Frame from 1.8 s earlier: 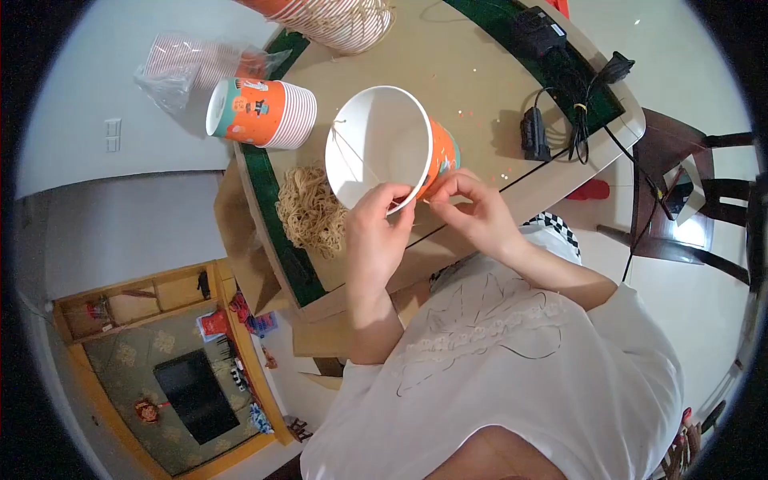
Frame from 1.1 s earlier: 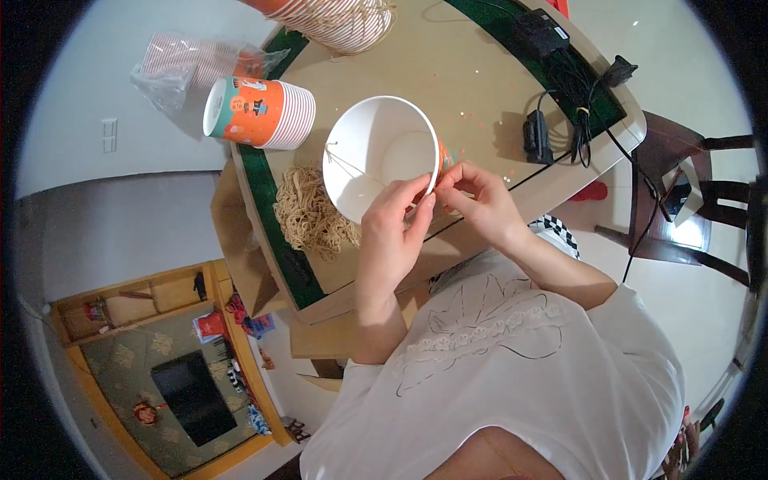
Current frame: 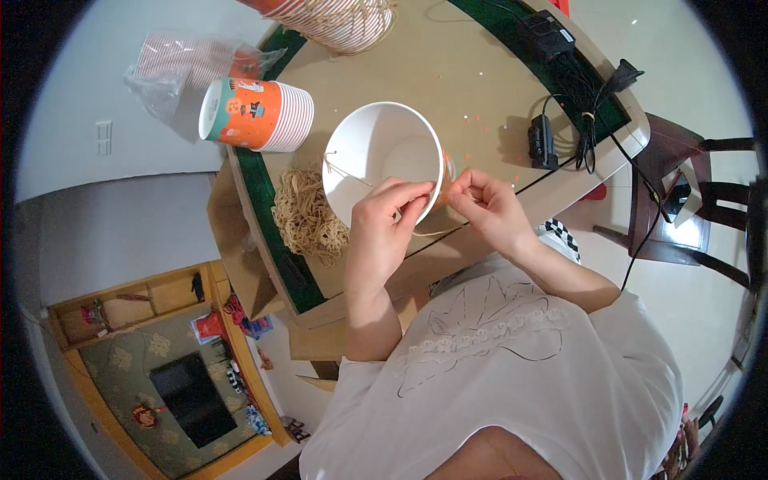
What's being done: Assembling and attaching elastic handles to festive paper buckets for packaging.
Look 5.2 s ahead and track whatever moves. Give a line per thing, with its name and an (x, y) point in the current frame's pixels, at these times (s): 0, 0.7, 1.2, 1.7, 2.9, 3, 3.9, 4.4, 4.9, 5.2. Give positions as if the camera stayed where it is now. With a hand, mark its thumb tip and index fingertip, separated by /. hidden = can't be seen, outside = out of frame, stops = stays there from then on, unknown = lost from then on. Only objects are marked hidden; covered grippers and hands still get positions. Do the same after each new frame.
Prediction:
tan elastic cord: (426, 235) (426, 236) (428, 235) (411, 232) (375, 184) (375, 185) (356, 193) (357, 192) (346, 192) (347, 196)
left hand: (423, 200)/(427, 185) (427, 199)/(432, 184) (427, 198)/(432, 186) (414, 165)/(415, 166) (436, 182)/(419, 168) (440, 182)/(422, 166) (429, 190)/(436, 181) (425, 172)/(431, 174) (424, 171)/(428, 170) (421, 172)/(427, 166)
right hand: (448, 197)/(450, 201) (443, 197)/(446, 203) (445, 193)/(447, 200) (427, 211)/(411, 192) (443, 165)/(439, 156) (443, 165)/(439, 157) (443, 161)/(439, 156) (442, 172)/(436, 163) (448, 177)/(429, 158) (442, 169)/(441, 163)

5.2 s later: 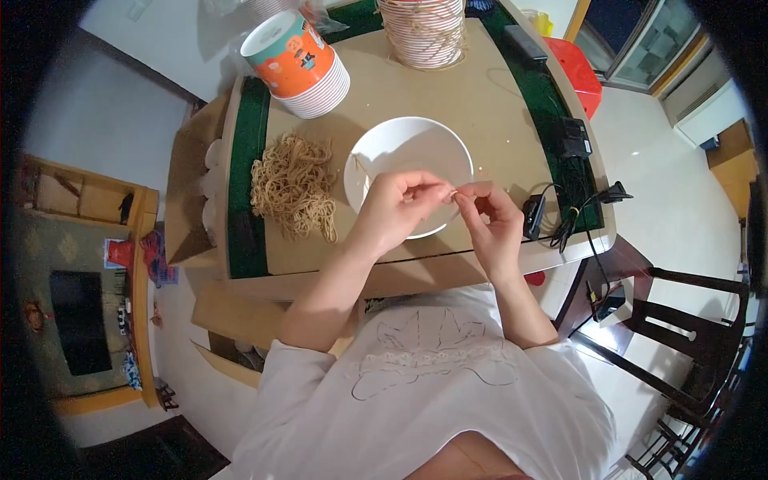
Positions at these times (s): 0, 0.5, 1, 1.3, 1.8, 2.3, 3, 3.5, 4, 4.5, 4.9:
orange Halloween paper bucket: (409, 175) (409, 175) (409, 175) (409, 175) (409, 175) (409, 175) (405, 177) (444, 200) (458, 222) (458, 230) (451, 146)
tan elastic cord: (366, 182) (367, 182) (377, 175) (375, 173) (380, 170) (372, 169) (437, 187) (404, 167) hidden hidden hidden
left hand: (446, 194)/(450, 192) (445, 193)/(444, 188) (441, 185)/(438, 182) (447, 187)/(445, 181) (448, 177)/(443, 179) (453, 180)/(444, 178) (465, 186)/(465, 183) (386, 152)/(391, 160) (414, 183)/(417, 183) (413, 208)/(422, 223) (363, 81)/(376, 101)
right hand: (459, 200)/(460, 195) (455, 200)/(460, 193) (454, 196)/(457, 192) (454, 196)/(457, 192) (456, 199)/(459, 198) (460, 194)/(465, 189) (468, 207)/(475, 184) (486, 170)/(490, 152) (477, 176)/(468, 176) (481, 180)/(467, 193) (468, 55)/(450, 75)

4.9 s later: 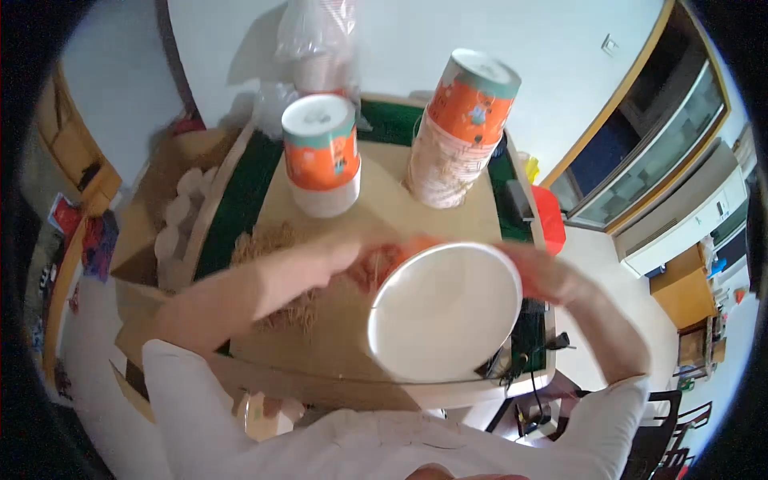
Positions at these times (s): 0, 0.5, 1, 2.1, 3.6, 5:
orange Halloween paper bucket: (444, 302) (487, 21) (476, 95) (471, 109) stops
orange Halloween paper bucket: (320, 142) (320, 142) (320, 142) (327, 109) (372, 286) (372, 286)
orange Halloween paper bucket: hidden hidden hidden (330, 172) (442, 226) (468, 299)
tan elastic cord: hidden (486, 20) (427, 115) hidden hidden hidden
left hand: (400, 232)/(400, 251) outside (432, 75)/(463, 44) (279, 99)/(291, 104) (318, 339)/(304, 309) (262, 266)/(260, 266)
right hand: (498, 246)/(471, 251) (533, 45)/(533, 23) (563, 91)/(558, 71) (367, 179)/(369, 132) (493, 225)/(495, 217) (466, 370)/(461, 366)

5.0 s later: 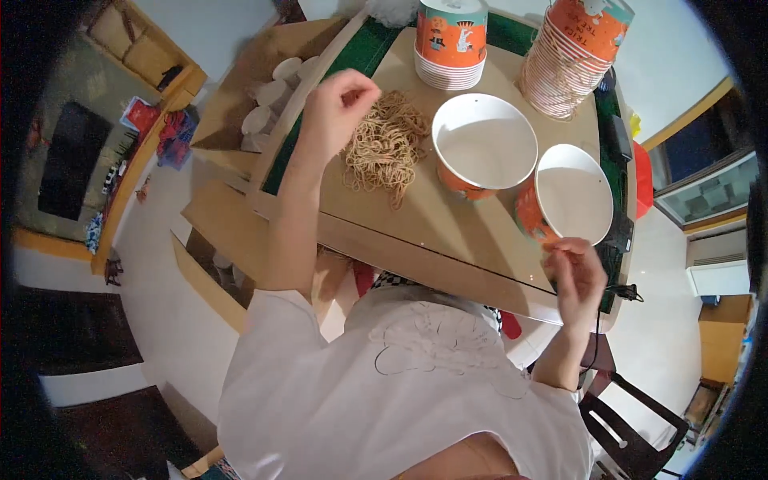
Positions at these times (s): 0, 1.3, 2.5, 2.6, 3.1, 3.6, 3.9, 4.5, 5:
tan elastic cord: (380, 106) (379, 119) (467, 236) (465, 231) (462, 265) (460, 269) (475, 275) (512, 288) (483, 222)
left hand: (373, 105)/(371, 106) (366, 79)/(368, 83) (412, 214)/(411, 212) (403, 206)/(401, 203) (422, 238)/(425, 226) (451, 267)/(453, 261) (456, 327)/(458, 325) (485, 294)/(494, 293) (473, 215)/(480, 195)
right hand: (557, 255)/(554, 248) (370, 160)/(372, 133) (515, 259)/(510, 257) (521, 265)/(516, 263) (507, 271)/(512, 258) (471, 262)/(478, 257) (506, 265)/(504, 264) (535, 283)/(538, 274) (483, 235)/(484, 234)

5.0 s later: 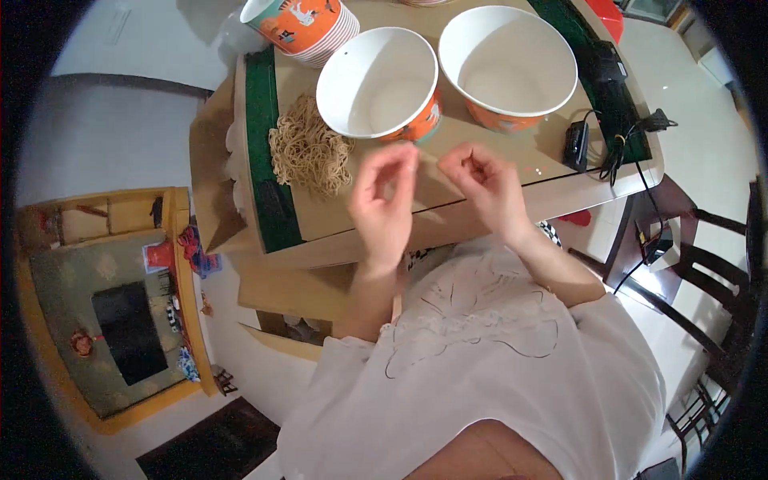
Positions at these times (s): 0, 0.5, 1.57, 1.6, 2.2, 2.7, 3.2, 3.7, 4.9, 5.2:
orange Halloween paper bucket: (380, 86) (384, 103) (391, 110) stops
tan elastic cord: (430, 157) (457, 201) (466, 200) (466, 200) (465, 157) (486, 174) (484, 163) (464, 144) stops
left hand: (411, 158)/(399, 137) (421, 146)/(426, 125) (432, 146)/(435, 128) (432, 146)/(435, 127) (444, 165)/(455, 139) (461, 175)/(453, 171) (427, 146)/(423, 155) (439, 153)/(449, 121) (423, 127)/(434, 115) (425, 133)/(431, 124)
right hand: (443, 168)/(445, 165) (438, 141)/(437, 144) (446, 139)/(445, 141) (445, 139)/(445, 142) (459, 163)/(455, 167) (466, 181)/(462, 169) (460, 163)/(463, 160) (457, 147)/(456, 148) (452, 139)/(457, 141) (446, 141)/(451, 143)

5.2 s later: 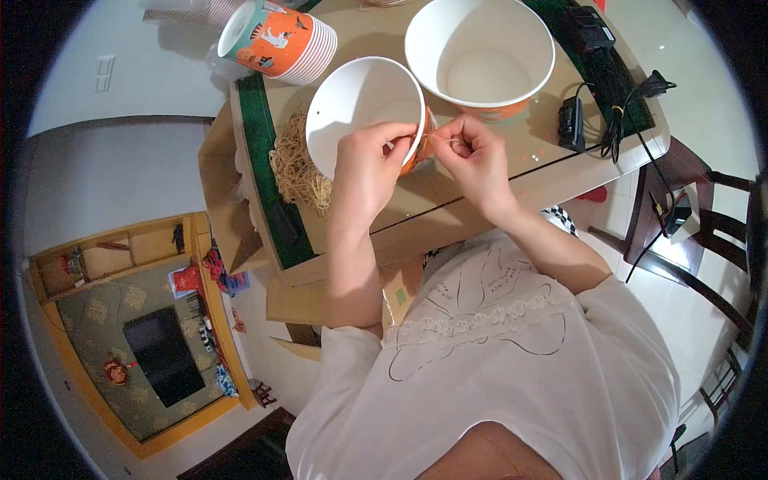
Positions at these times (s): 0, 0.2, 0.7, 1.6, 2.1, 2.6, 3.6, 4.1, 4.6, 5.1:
orange Halloween paper bucket: (368, 120) (372, 118) (366, 140) (318, 194) (318, 194) (318, 194) (318, 194) (318, 194) (318, 194) (326, 196)
tan elastic cord: (450, 143) (452, 141) (439, 158) (416, 188) (423, 234) (416, 208) (438, 199) (445, 192) (447, 192) (455, 185)
left hand: (408, 137)/(414, 126) (411, 136)/(417, 125) (405, 116)/(410, 117) (413, 120)/(407, 120) (423, 155)/(420, 156) (419, 138)/(429, 142) (409, 143)/(421, 141) (414, 143)/(419, 143) stops
right hand: (432, 140)/(437, 141) (430, 140)/(436, 141) (429, 190)/(413, 174) (426, 124)/(422, 109) (420, 123)/(423, 123) (432, 138)/(430, 133) (440, 138)/(437, 135) (431, 148)/(430, 131) (432, 144)/(434, 136) (431, 140)/(433, 136)

